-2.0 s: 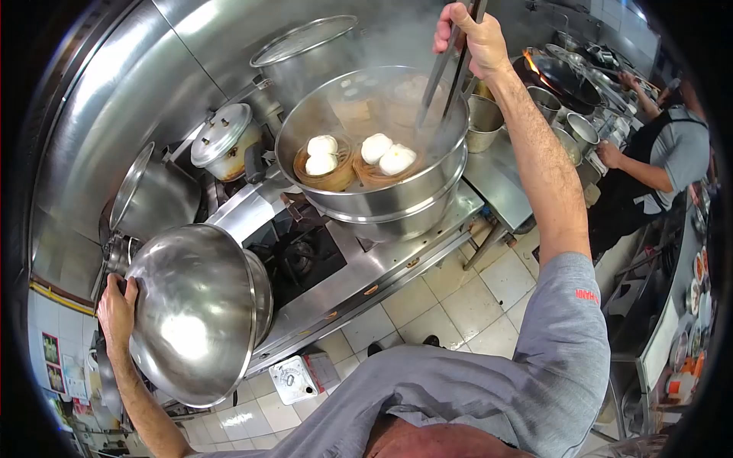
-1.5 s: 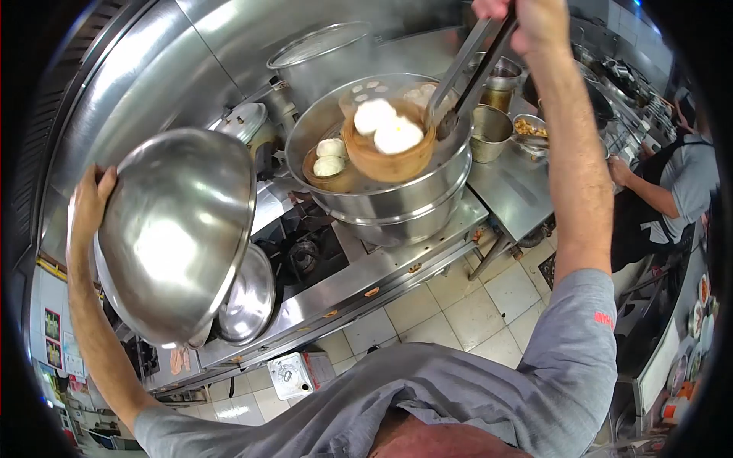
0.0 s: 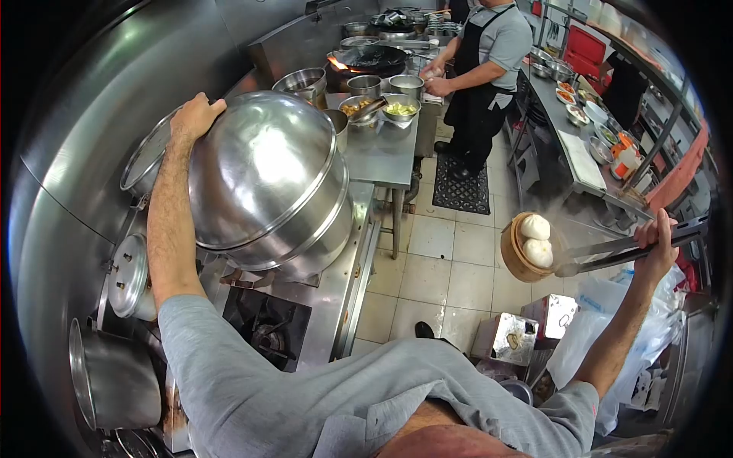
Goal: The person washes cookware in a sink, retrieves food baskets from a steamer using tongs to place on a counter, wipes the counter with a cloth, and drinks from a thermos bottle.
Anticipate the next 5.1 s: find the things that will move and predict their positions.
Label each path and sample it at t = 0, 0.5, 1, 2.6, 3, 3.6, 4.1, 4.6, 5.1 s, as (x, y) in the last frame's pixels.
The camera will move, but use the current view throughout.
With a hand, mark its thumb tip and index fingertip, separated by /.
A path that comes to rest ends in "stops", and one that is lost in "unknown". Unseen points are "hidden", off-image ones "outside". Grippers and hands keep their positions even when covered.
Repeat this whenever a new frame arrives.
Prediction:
domed steel steamer lid: (261, 169) (261, 167) (261, 167) (261, 167) (261, 167) (265, 173) (264, 161) (235, 139) (194, 147)
long metal tongs: (628, 248) (650, 371) hidden hidden hidden (603, 443) (577, 250) (447, 76) (268, 94)
bamboo basket with two white buns: (529, 246) (545, 314) hidden hidden hidden hidden hidden hidden hidden
left hand: (222, 103)/(204, 104) (262, 70)/(242, 53) unknown
right hand: (663, 212)/(660, 227) (668, 342)/(659, 353) unknown

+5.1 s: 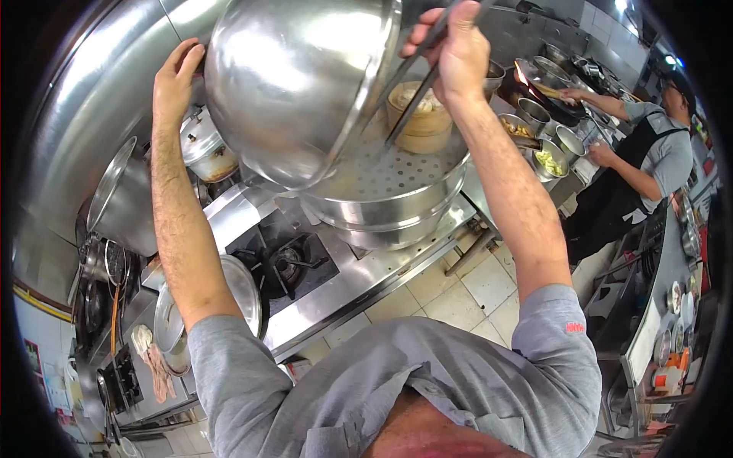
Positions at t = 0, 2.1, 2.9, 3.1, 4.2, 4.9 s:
domed steel steamer lid: (300, 82) outside outside outside (117, 333) (322, 66)
long metal tongs: (421, 71) hidden hidden hidden (641, 371) (535, 50)

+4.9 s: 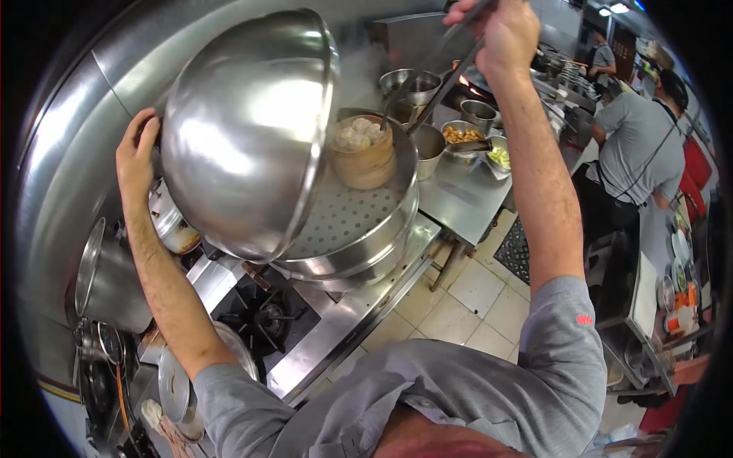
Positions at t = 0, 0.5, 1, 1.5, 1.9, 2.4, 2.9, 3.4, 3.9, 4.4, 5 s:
domed steel steamer lid: (249, 135) (240, 138) (231, 141) (234, 138) (290, 141) (235, 134) (223, 143) (226, 154) (237, 161) (239, 143) (226, 444)
long metal tongs: (447, 63) (390, 68) (351, 117) (422, 91) (584, 170) (536, 122) (432, 66) (413, 69) (413, 80) (426, 70) (610, 447)
bamboo basket of pale dumplings: (362, 140) (349, 138) (320, 212) (311, 208) (311, 208) (311, 208) (311, 208) (311, 208) (311, 208) (311, 208) hidden
bamboo basket of chicken feet: (366, 172) (366, 172) (366, 172) (366, 172) (366, 172) (366, 172) (366, 172) (366, 172) (355, 178) (352, 153) (486, 344)
right hand: outside outside/(391, 11) (326, 3)/(334, 27) outside/(480, 4) (668, 185)/(635, 147) (661, 143)/(619, 100) (444, 25)/(427, 40) (390, 26)/(401, 35) (381, 70)/(392, 78) (400, 29)/(417, 44) (642, 409)/(622, 426)

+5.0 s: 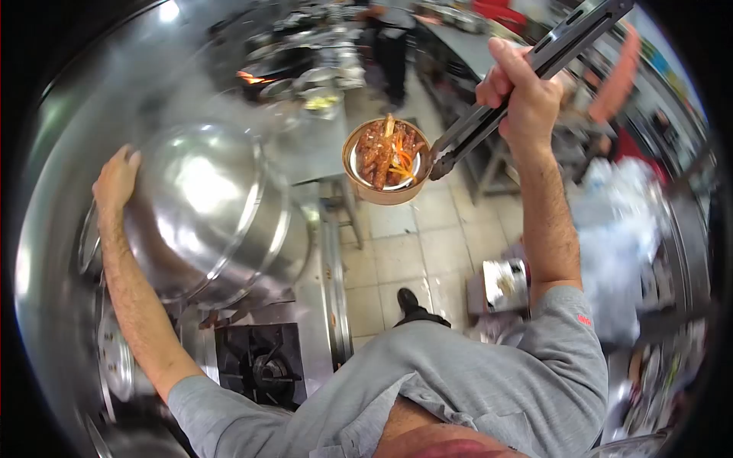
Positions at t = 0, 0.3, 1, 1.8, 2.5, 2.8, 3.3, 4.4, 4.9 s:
long metal tongs: (525, 82) (649, 297) hidden hidden hidden hidden hidden hidden hidden
bamboo basket of chicken feet: (387, 159) (516, 272) (577, 447) hidden hidden hidden hidden hidden hidden
left hand: (134, 154)/(125, 148) (140, 147)/(134, 141) (491, 345)/(490, 332) (533, 376)/(529, 372) (495, 442)/(489, 436) outside/(515, 452) outside unknown
right hand: (496, 42)/(509, 68) (634, 266)/(625, 283) unknown

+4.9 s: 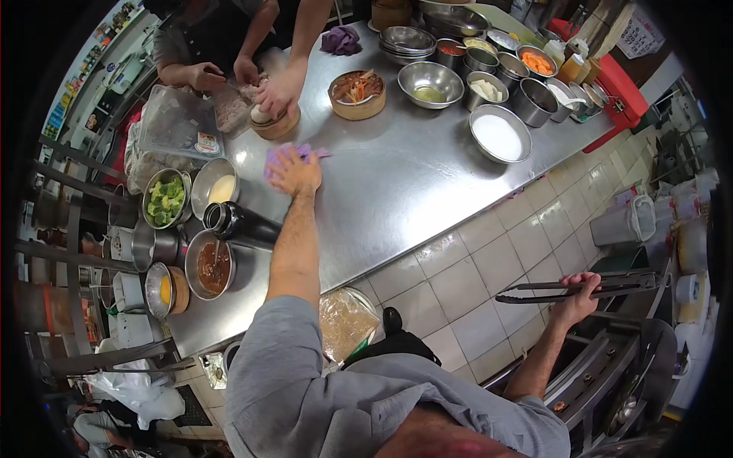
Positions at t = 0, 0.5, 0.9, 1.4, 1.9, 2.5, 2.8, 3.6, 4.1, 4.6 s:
long metal tongs: (575, 289) (564, 298) (564, 313) (568, 303) (566, 307) (545, 303) (363, 393) outside outside outside
purple cloth: (291, 164) (411, 151) (487, 206) (297, 199) (392, 156) (300, 202) (300, 202) hidden hidden hidden
left hand: (322, 154)/(296, 144) (427, 163)/(427, 146) (480, 203)/(482, 188) (327, 181)/(304, 168) (441, 176)/(433, 158) (335, 249)/(320, 222) (294, 399)/(283, 381) outside outside unknown
right hand: (599, 277)/(585, 277) (588, 287)/(573, 287) (596, 302)/(581, 301) (594, 287)/(580, 289) (590, 292)/(578, 294) (574, 289)/(555, 282) (386, 414)/(354, 370) outside outside outside

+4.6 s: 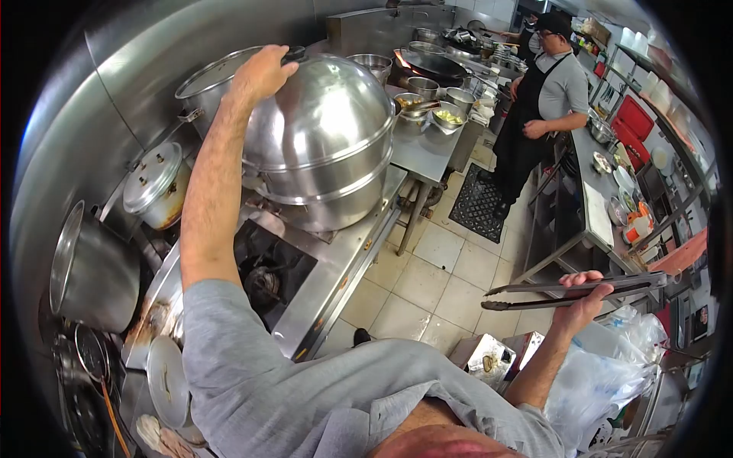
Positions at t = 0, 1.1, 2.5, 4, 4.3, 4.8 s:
domed steel steamer lid: (315, 114) (255, 94) (254, 93) (247, 82) (254, 83) (266, 84)
long metal tongs: (573, 291) (434, 52) (383, 56) (329, 50) (380, 37) (386, 45)
left hand: (293, 65)/(285, 48) (198, 46)/(193, 48) (193, 47)/(187, 48) (189, 49)/(184, 50) (197, 48)/(189, 47) (205, 45)/(196, 46)
right hand: (611, 290)/(589, 273) (473, 28)/(433, 26) (376, 15)/(381, 28) (317, 32)/(321, 43) outside/(371, 11) (370, 29)/(375, 37)

